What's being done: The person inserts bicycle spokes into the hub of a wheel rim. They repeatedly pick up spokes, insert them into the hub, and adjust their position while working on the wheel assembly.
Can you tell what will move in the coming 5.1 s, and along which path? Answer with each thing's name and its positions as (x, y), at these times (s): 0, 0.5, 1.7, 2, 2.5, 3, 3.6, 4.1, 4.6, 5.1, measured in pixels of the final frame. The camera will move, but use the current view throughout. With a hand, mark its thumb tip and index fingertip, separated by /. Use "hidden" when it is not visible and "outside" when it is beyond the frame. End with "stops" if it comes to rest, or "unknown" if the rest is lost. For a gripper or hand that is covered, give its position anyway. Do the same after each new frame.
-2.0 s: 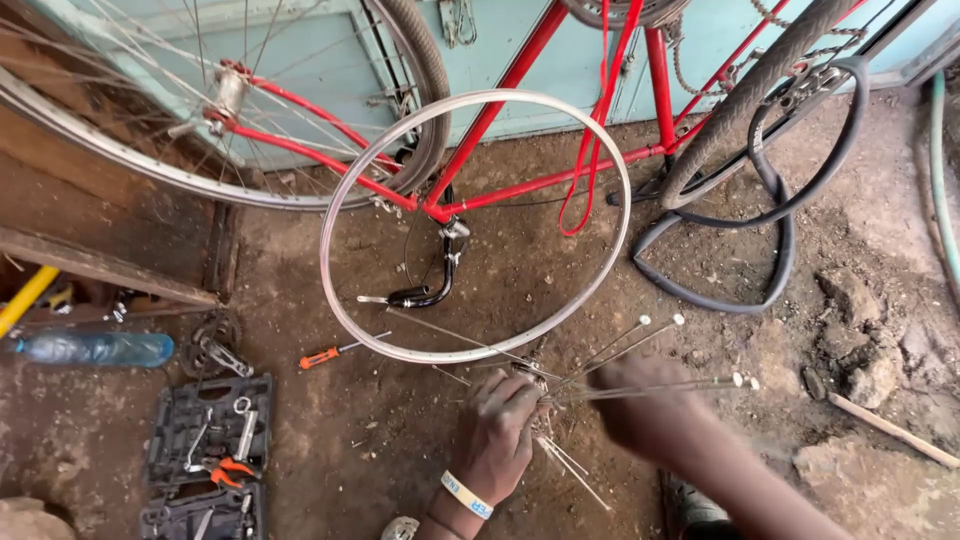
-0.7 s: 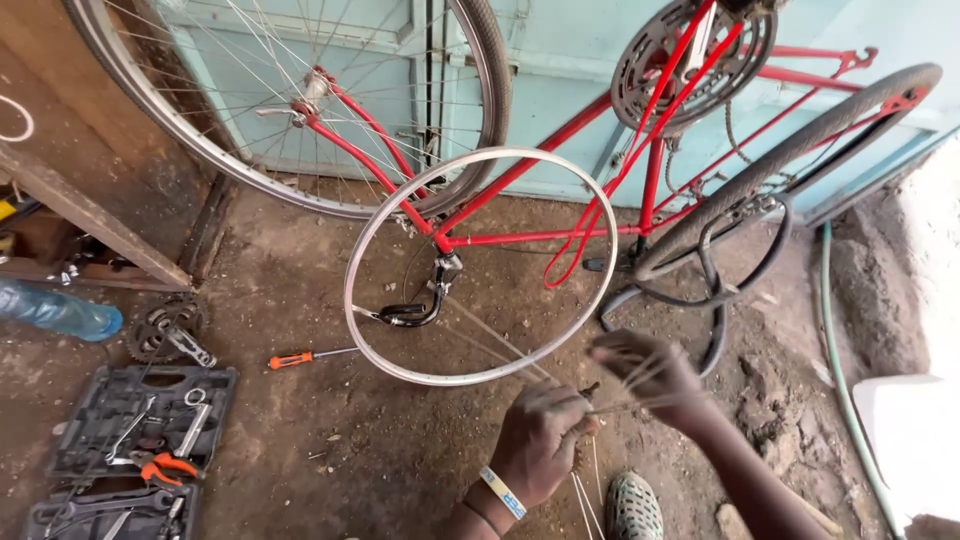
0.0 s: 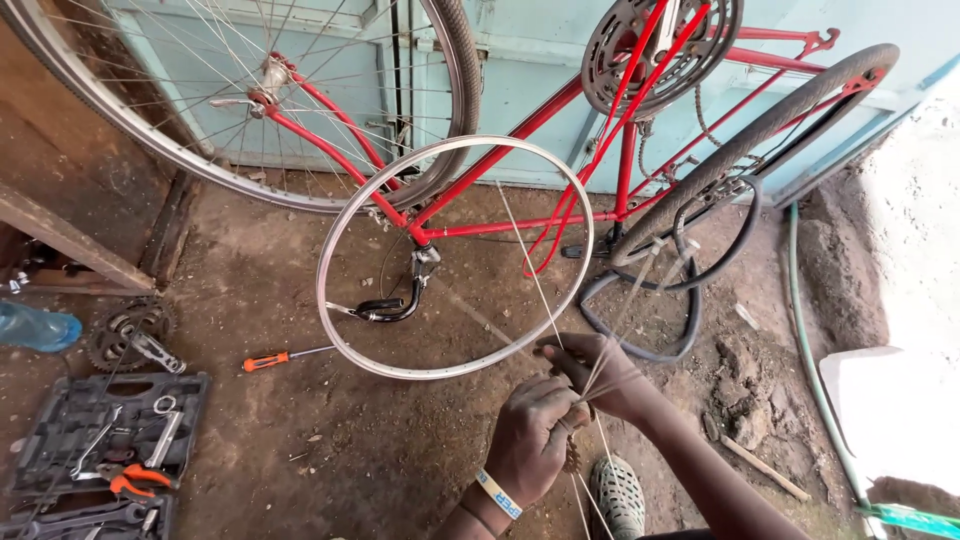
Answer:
wheel hub with sprockets and spokes: (573, 428) (513, 386) (528, 387) (512, 371) (525, 349) (531, 374) (557, 373) (545, 373) (547, 362) (569, 356)
left hand: (585, 403)/(577, 422) (501, 345)/(509, 374) (528, 345)/(533, 333) (494, 342)/(503, 345) (522, 332)/(526, 327) (538, 344)/(539, 330) (558, 344)/(564, 337) (534, 336)/(535, 336) (542, 348)/(550, 351) (519, 341)/(525, 342)
right hand: (539, 355)/(542, 373) (653, 357)/(642, 353) (521, 376)/(521, 375) (602, 329)/(568, 346) (611, 323)/(592, 325) (537, 362)/(522, 363) (561, 343)/(542, 363) (573, 341)/(542, 347) (622, 328)/(606, 347) (641, 320)/(627, 343)

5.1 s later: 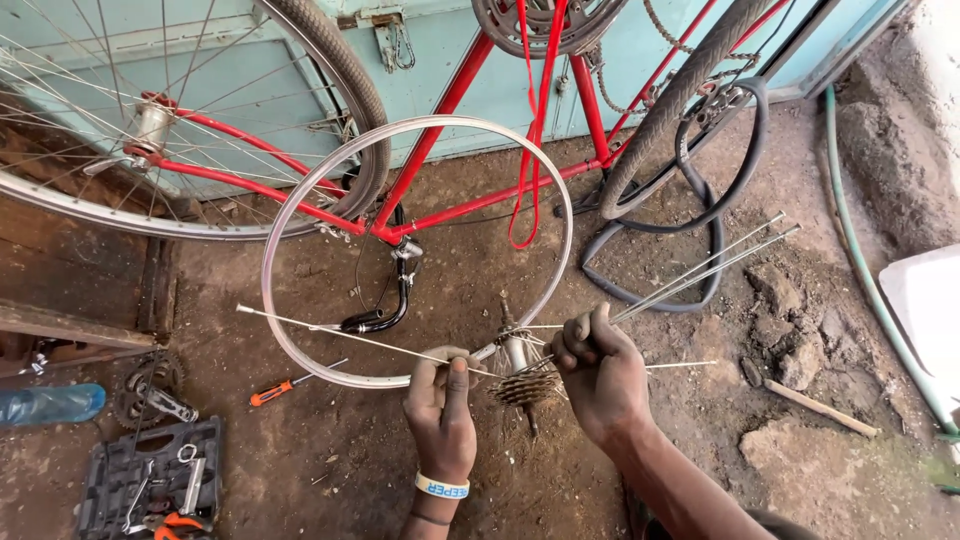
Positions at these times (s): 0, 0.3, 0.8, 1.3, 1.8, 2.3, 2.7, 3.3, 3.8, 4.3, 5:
wheel hub with sprockets and spokes: (521, 368) (528, 365) (534, 362) (534, 372) (529, 375) (541, 371) (546, 390) (522, 394) (516, 389) (473, 386) (489, 388)
left hand: (458, 363)/(469, 359) (503, 375)/(514, 374) (515, 422)/(525, 406) (492, 405)/(512, 400) (489, 396)/(504, 392) (480, 369)/(492, 368) (537, 393)/(551, 384) (533, 386)/(548, 375) (508, 378)/(522, 397) (454, 356)/(476, 380) (500, 371)/(507, 382)
right hand: (604, 305)/(586, 340) (614, 302)/(603, 345) (664, 286)/(658, 354) (654, 293)/(652, 360) (641, 295)/(640, 359) (648, 292)/(639, 352) (582, 326)/(572, 376) (524, 359)/(538, 403) (546, 375)/(522, 385) (538, 371)/(561, 364) (534, 384)/(538, 381)

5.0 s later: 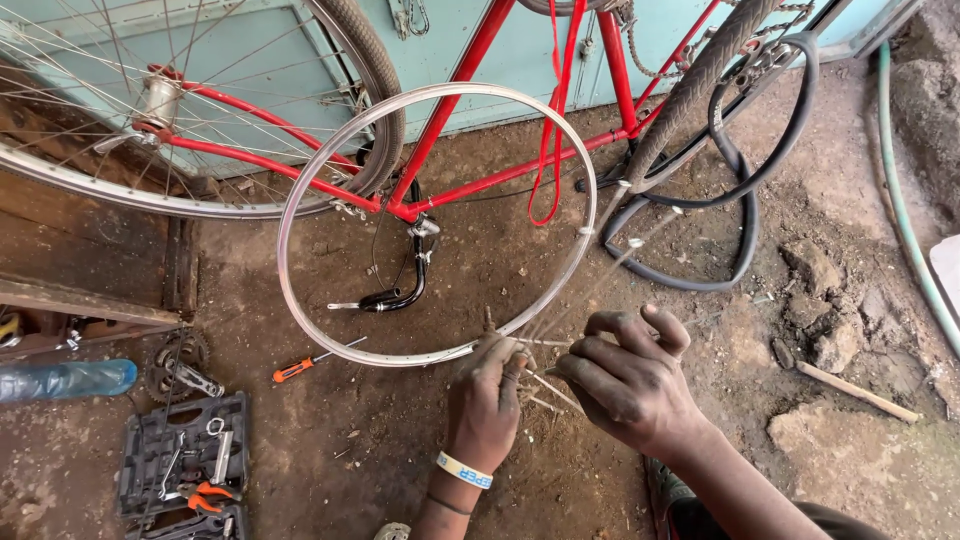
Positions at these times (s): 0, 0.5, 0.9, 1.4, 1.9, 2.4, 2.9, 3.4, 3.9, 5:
wheel hub with sprockets and spokes: (510, 372) (529, 411) (529, 395) (541, 391) (540, 388) (508, 381) (466, 382) (483, 390) (540, 411) (499, 396)
left hand: (521, 354)/(528, 364) (539, 378)/(561, 398) (552, 371)/(561, 387) (555, 373)/(573, 368) (536, 356)/(555, 339) (487, 346)/(508, 359) (419, 340)/(446, 363) (493, 356)/(509, 377) (551, 378)/(555, 409) (468, 347)/(488, 376)
right hand: (558, 369)/(562, 366) (547, 367)/(560, 355) (554, 353)/(572, 345) (563, 334)/(546, 322) (560, 336)/(558, 333) (562, 320)/(548, 327) (524, 389)/(546, 400) (554, 366)/(566, 363) (585, 348)/(548, 282) (549, 397)/(546, 370)

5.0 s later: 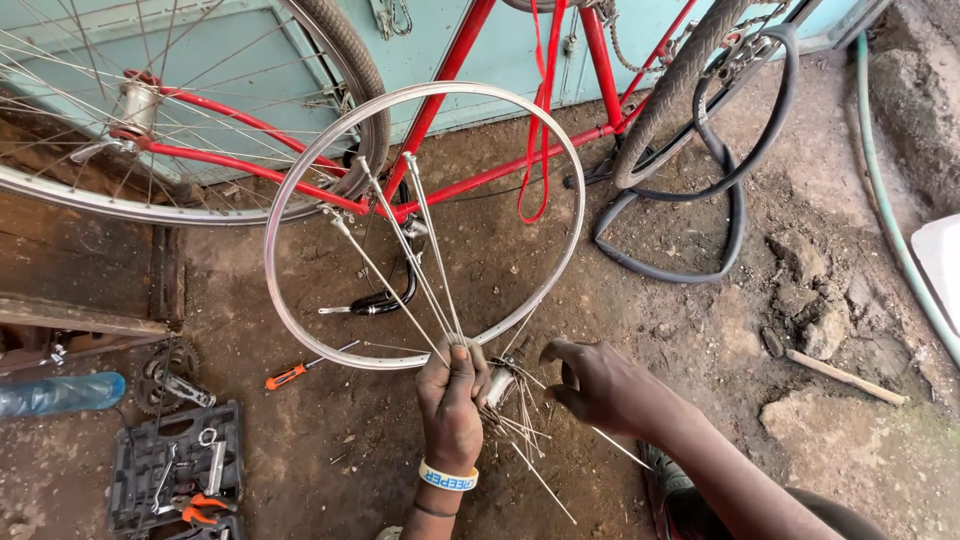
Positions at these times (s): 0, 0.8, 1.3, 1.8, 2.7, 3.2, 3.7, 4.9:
wheel hub with sprockets and spokes: (495, 393) (504, 399) (520, 406) (503, 392) (504, 391) (511, 411) (535, 395) (555, 397)
left hand: (462, 346)/(483, 374) (485, 350)/(501, 379) (482, 351)/(504, 379) (485, 347)/(508, 370) (488, 344)/(504, 348) (510, 354)/(524, 353) (479, 339)/(484, 334) (528, 357)/(541, 351)
right hand: (545, 393)/(541, 366) (527, 351)/(514, 309) (531, 369)/(516, 354) (524, 381)/(503, 352) (491, 385)/(482, 366) (501, 376)/(500, 403) (543, 340)/(533, 361) (547, 355)/(554, 381)

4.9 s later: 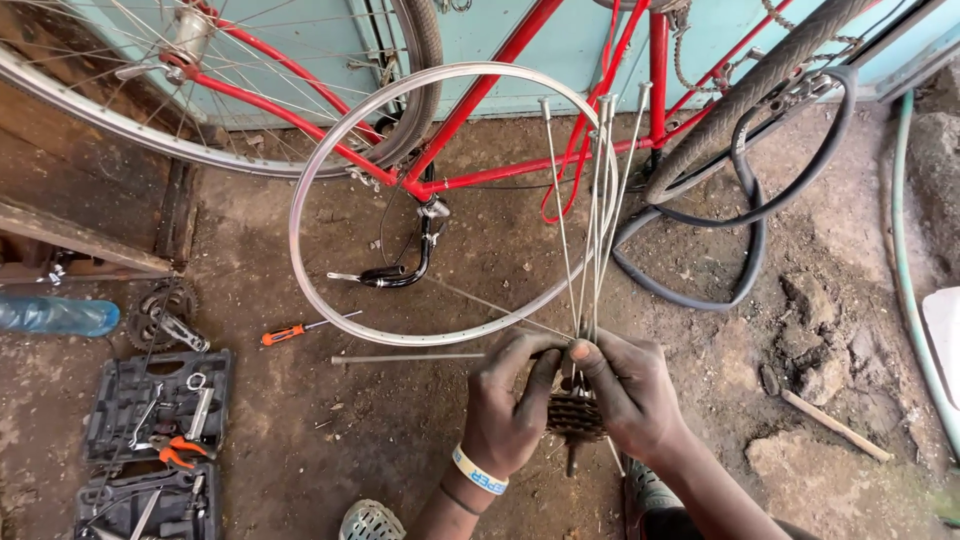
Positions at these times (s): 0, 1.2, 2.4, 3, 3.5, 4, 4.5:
wheel hub with sprockets and spokes: (574, 397) (567, 385) (570, 382) (570, 378) (574, 379) (575, 379) (567, 382)
left hand: (554, 354)/(566, 351) (561, 375)/(567, 377) (542, 367)/(548, 372) (542, 382)/(554, 377) (539, 368)/(544, 375) (538, 370)/(549, 367) (557, 382)/(560, 382)
right hand: (575, 355)/(574, 382) (570, 342)/(564, 338) (592, 330)/(568, 329) (652, 328)/(612, 387) (682, 323)/(631, 386) (687, 337)/(636, 400) (552, 379)/(545, 391)

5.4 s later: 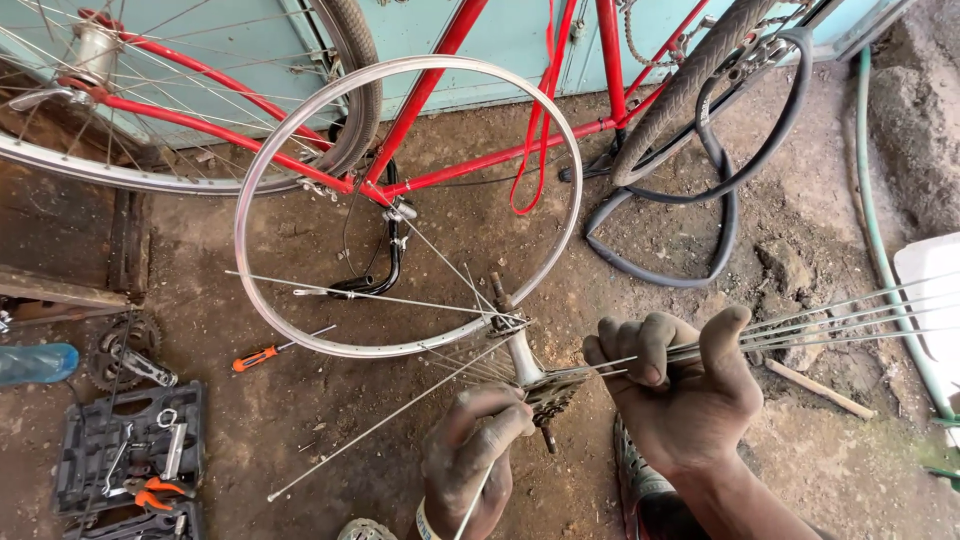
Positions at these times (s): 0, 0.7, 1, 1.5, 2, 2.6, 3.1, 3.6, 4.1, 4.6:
wheel hub with sprockets and spokes: (530, 372) (538, 377) (540, 379) (538, 382) (540, 383) (524, 407) (510, 419) (517, 425) (521, 423) (534, 433)
left hand: (509, 415)/(526, 409) (515, 416)/(534, 412) (523, 419)/(532, 411) (524, 421)/(532, 409) (500, 406)/(518, 396) (478, 391)/(502, 398) (480, 393)/(507, 399) (486, 393)/(513, 405) (481, 394)/(504, 411) (503, 403)/(525, 420)
right hand: (741, 307)/(658, 385) (731, 338)/(655, 400) (732, 328)/(654, 400) (732, 316)/(655, 391) (718, 326)/(649, 394) (552, 373)/(531, 389) (507, 402)/(491, 331) (520, 386)/(491, 356) (516, 374)/(515, 375) (519, 379)/(529, 409)

